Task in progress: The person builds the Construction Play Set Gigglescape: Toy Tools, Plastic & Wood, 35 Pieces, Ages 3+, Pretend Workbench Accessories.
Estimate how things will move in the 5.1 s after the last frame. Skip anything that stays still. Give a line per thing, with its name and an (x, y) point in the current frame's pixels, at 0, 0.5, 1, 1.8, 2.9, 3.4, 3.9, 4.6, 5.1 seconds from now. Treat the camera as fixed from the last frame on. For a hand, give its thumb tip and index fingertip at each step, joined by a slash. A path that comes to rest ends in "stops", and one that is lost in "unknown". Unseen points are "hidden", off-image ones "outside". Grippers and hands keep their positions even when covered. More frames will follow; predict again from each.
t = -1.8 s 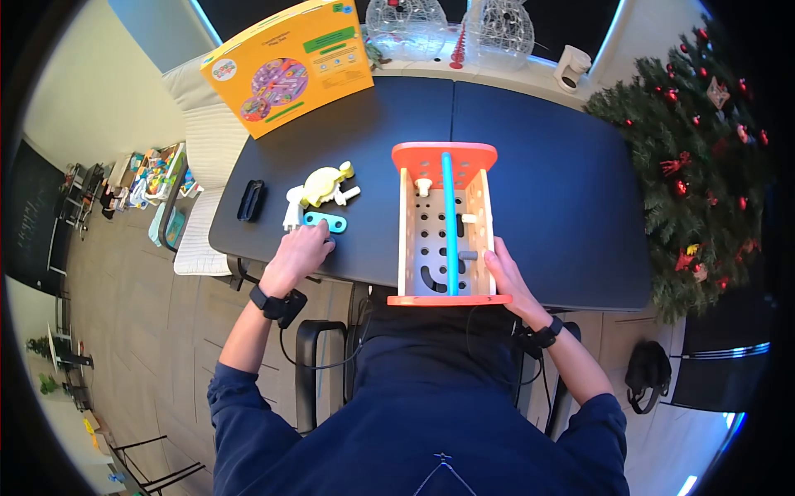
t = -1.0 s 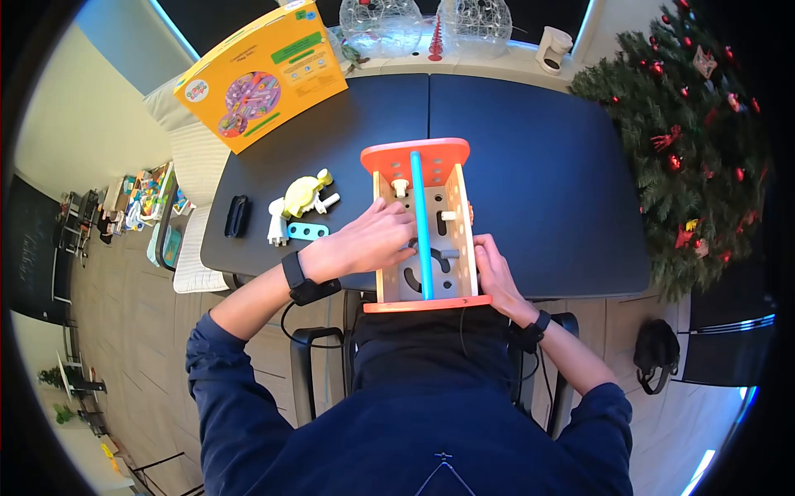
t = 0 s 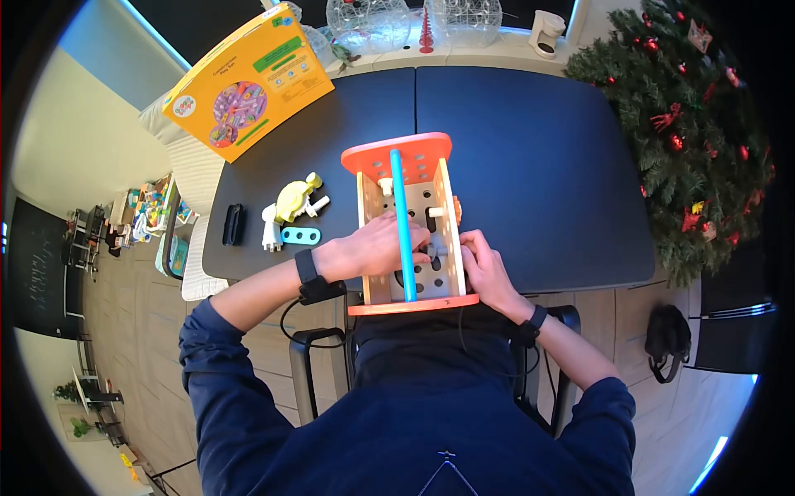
right hand: (461, 246)/(460, 244) (460, 247)/(459, 247) (459, 247)/(458, 248) (447, 263)/(454, 245) stops

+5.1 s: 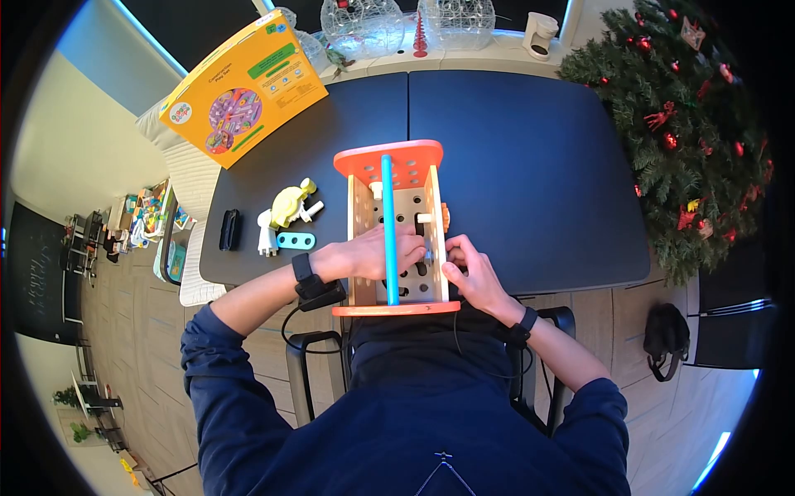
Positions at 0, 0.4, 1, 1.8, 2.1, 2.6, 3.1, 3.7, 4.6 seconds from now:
wooden toy toolbox with red ends: (393, 231) (392, 230) (392, 230) (393, 231) (394, 231) (393, 230) (395, 229) (401, 165) (406, 190)
gray toy bolt: (430, 255) (430, 255) (431, 253) (426, 256) (424, 257) (423, 257) (420, 258) (459, 165) (423, 228)
left hand: (420, 267)/(418, 247) (423, 258)/(415, 249) (429, 264)/(417, 254) (423, 266)/(418, 253) (425, 267)/(419, 251) (381, 226)/(385, 210) (401, 207)/(400, 213) (365, 190)/(369, 181) (299, 240)/(304, 230)
right hand: (440, 264)/(446, 251) (439, 264)/(446, 251) (440, 264)/(446, 250) (440, 264)/(445, 251) (440, 264)/(446, 252) (440, 264)/(445, 252) (437, 267)/(442, 250) (442, 214)/(455, 144) (445, 230)/(417, 219)

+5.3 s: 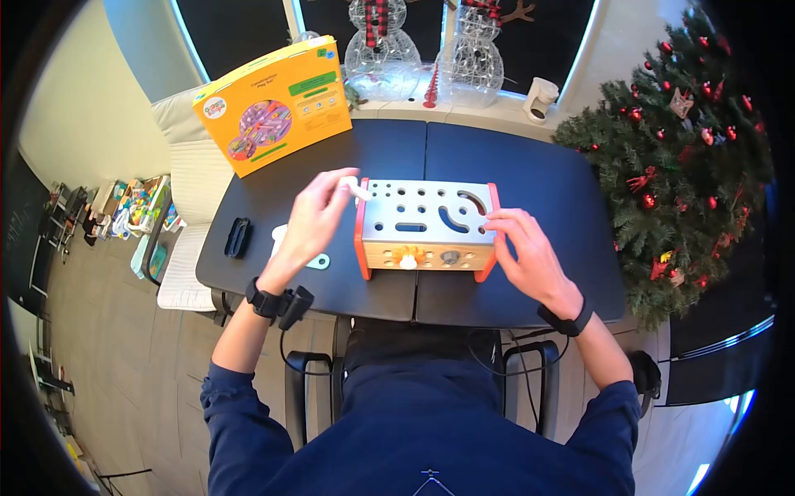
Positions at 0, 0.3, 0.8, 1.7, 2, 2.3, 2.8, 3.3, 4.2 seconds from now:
white toy bolt: (356, 190) (479, 203) (489, 213) (487, 218) stops
left hand: (353, 186)/(357, 176) (487, 213)/(472, 213) (500, 223)/(481, 218) (486, 233)/(489, 187) (489, 233)/(489, 177) (481, 235)/(487, 181) (482, 236)/(489, 177) (481, 233)/(489, 177) (492, 237)/(492, 175)
right hand: (497, 242)/(491, 229) (512, 221)/(495, 210) (511, 221)/(491, 212) (490, 222)/(488, 212) (496, 219)/(500, 209) (485, 218)/(491, 212) (482, 223)/(486, 213) (483, 222)/(486, 218) (486, 219)/(487, 209)

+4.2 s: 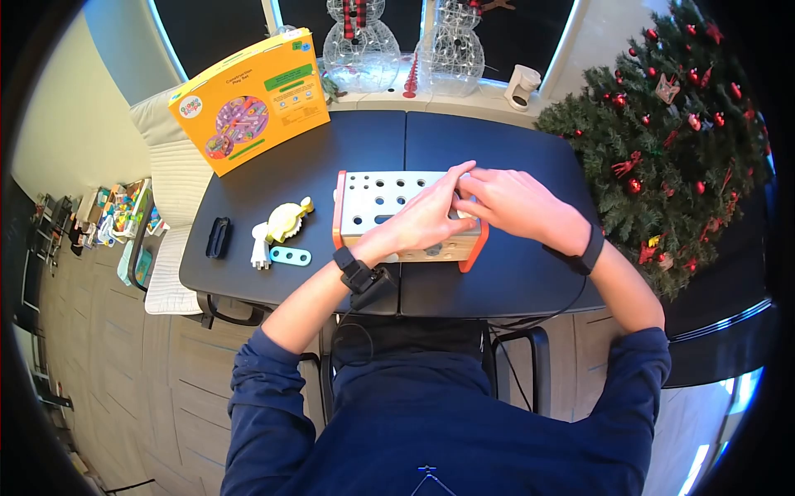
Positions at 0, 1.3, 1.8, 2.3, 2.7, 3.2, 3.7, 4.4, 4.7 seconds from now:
left hand: (475, 226)/(473, 162) (455, 223)/(474, 164) (458, 228)/(473, 168) (471, 233)/(472, 165) (452, 224)/(472, 160) (452, 223)/(474, 161) (447, 223)/(465, 159) (442, 219)/(461, 155) (449, 220)/(462, 158)
right hand: (467, 208)/(468, 197) (465, 208)/(470, 201) (470, 215)/(483, 207) (465, 213)/(469, 202) (461, 222)/(456, 210) (461, 219)/(465, 203) (465, 213)/(472, 211) (462, 211)/(467, 205) (463, 213)/(471, 213)

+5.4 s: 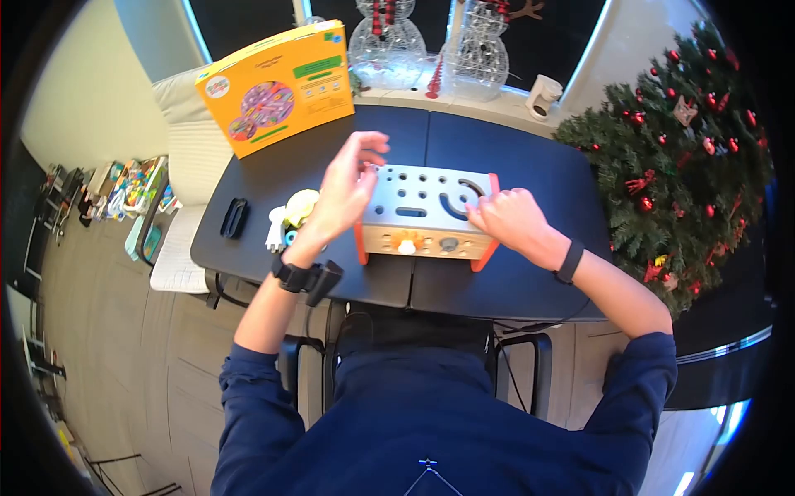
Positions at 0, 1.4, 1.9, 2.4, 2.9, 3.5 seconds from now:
teal three-hole strip: (289, 238) (388, 211) (383, 211) stops
yellow and white toy circular saw: (299, 208) (299, 208) (302, 207) (321, 168) (389, 139) (386, 159)
left hand: (373, 171)/(382, 141) (388, 222)/(402, 191) (291, 227)/(290, 197) (308, 189)/(302, 169) (378, 149)/(375, 120) (383, 157)/(386, 131)
right hand: (470, 210)/(494, 217) (407, 231)/(413, 206) (410, 232)/(418, 210) (408, 233)/(419, 208) (431, 158)/(438, 144) (414, 164)/(389, 133)

